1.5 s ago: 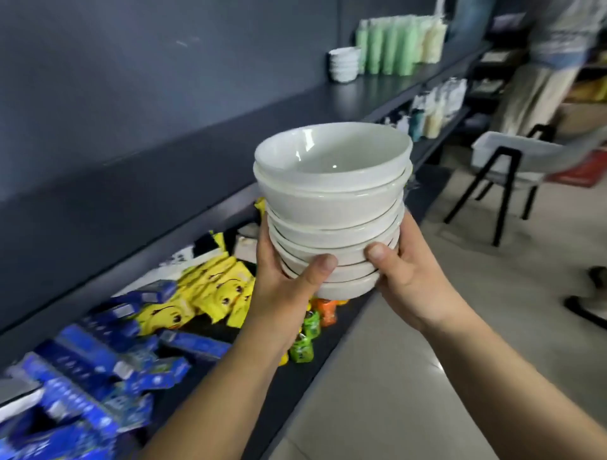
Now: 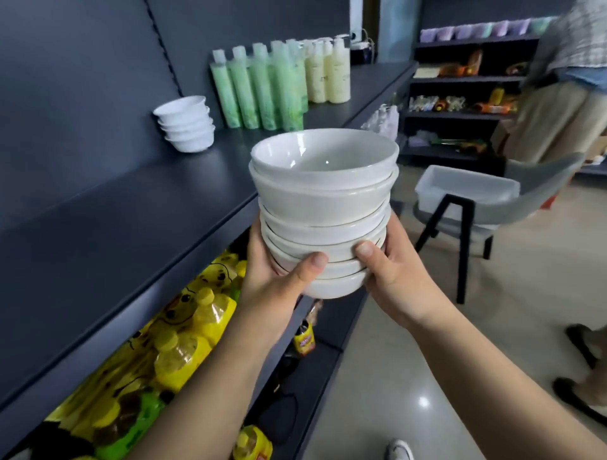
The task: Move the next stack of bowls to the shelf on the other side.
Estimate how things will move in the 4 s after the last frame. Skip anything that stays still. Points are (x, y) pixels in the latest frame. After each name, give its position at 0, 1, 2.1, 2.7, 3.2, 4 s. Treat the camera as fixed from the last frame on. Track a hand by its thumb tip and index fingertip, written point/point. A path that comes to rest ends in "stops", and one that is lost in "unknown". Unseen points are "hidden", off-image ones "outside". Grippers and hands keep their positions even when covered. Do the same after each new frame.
stack of six wide off-white bowls: (324, 213) (205, 122) (187, 139) (140, 133) (126, 133) (126, 131)
left hand: (335, 260)/(294, 198) (230, 125)/(171, 124) (223, 166)/(183, 150) (180, 152)/(131, 157) (158, 159)/(118, 151) (158, 153)/(112, 150)
right hand: (342, 240)/(340, 200) (233, 119)/(205, 113) (233, 173)/(205, 156) (182, 161)/(167, 151) (168, 158)/(157, 152) (166, 162)/(161, 160)

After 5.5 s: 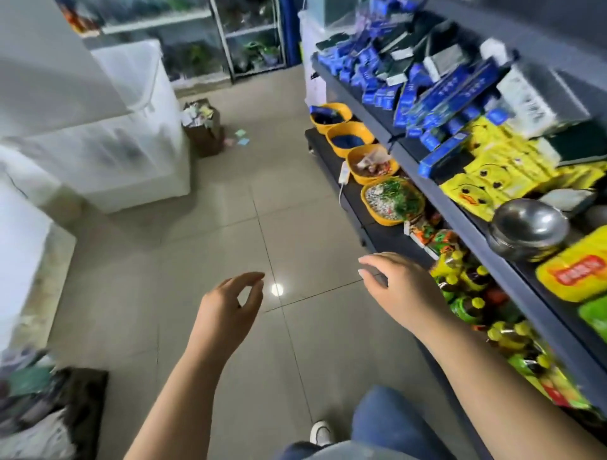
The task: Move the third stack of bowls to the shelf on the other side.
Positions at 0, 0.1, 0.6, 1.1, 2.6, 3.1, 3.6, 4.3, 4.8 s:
left hand: (258, 281)/(263, 272) (245, 272)/(251, 265) (250, 175)/(253, 176) (248, 99)/(251, 101) outside outside outside outside outside
right hand: (363, 276)/(361, 269) (344, 263)/(343, 258) (319, 168)/(318, 166) (297, 95)/(297, 99) outside outside outside outside outside

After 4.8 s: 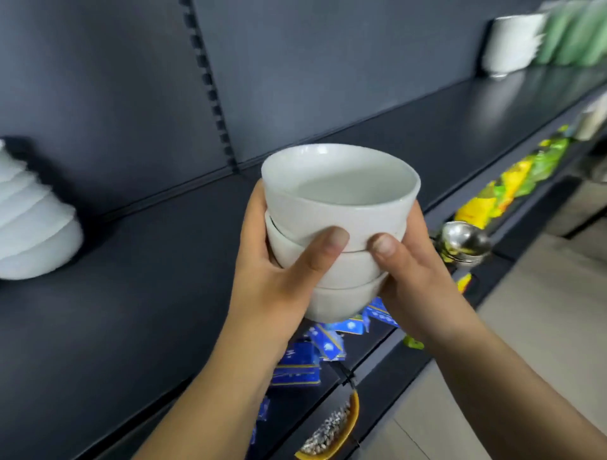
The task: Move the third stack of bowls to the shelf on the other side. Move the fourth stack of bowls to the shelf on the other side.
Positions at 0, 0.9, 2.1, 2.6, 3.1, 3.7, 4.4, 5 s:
stack of three deep white bowls: (337, 230) outside outside outside (582, 50) (547, 62) (492, 57) (486, 56)
left hand: (354, 232)/(312, 171) outside outside outside/(603, 20) outside/(558, 41) (560, 80)/(528, 59) (506, 68)/(478, 59) (501, 68)/(469, 57)
right hand: (362, 226)/(353, 173) outside outside outside/(606, 22) (604, 40)/(558, 44) (605, 94)/(556, 81) (529, 84)/(507, 80) (519, 85)/(501, 79)

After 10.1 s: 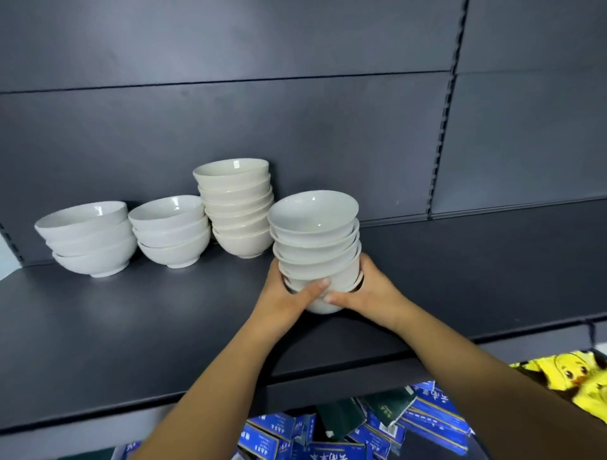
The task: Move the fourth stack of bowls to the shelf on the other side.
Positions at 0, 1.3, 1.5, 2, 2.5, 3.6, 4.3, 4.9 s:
stack of five flared white bowls: (316, 250) (324, 249) (322, 249) (320, 250) (321, 249) (407, 255) outside outside
left hand: (337, 280)/(313, 243) (331, 283)/(305, 237) (330, 284)/(304, 238) (331, 282)/(301, 232) (331, 282)/(300, 232) (438, 321)/(384, 230) outside outside
right hand: (323, 295)/(338, 248) (320, 259)/(342, 225) (323, 256)/(340, 224) (319, 249)/(335, 207) (321, 250)/(331, 206) (442, 279)/(431, 238) outside outside

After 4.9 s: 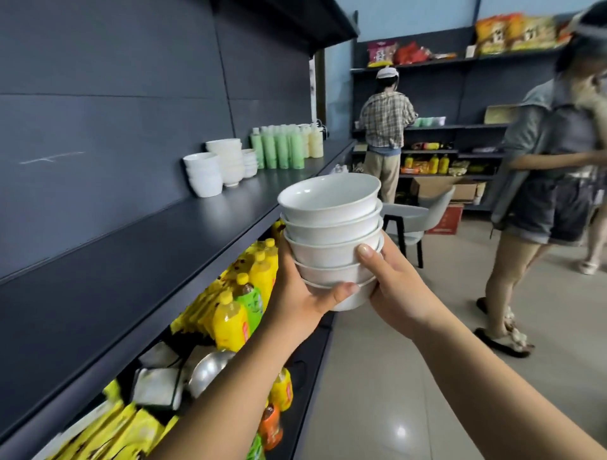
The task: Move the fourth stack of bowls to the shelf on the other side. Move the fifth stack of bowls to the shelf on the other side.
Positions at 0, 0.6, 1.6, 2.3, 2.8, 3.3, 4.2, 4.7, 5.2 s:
stack of five flared white bowls: (333, 241) (309, 160) (246, 157) (208, 157) (199, 159) (199, 159) (247, 150) hidden hidden
left hand: (358, 285)/(309, 222) (323, 181)/(299, 155) (250, 187)/(208, 179) (210, 186)/(173, 177) (204, 185)/(170, 180) (204, 183)/(171, 179) (283, 218)/(273, 228) (483, 380)/(481, 392) outside
right hand: (351, 243)/(336, 221) (318, 156)/(309, 156) (240, 175)/(222, 170) (209, 166)/(192, 191) (201, 168)/(187, 188) (200, 167)/(185, 190) (271, 213)/(259, 222) (398, 330)/(390, 355) outside

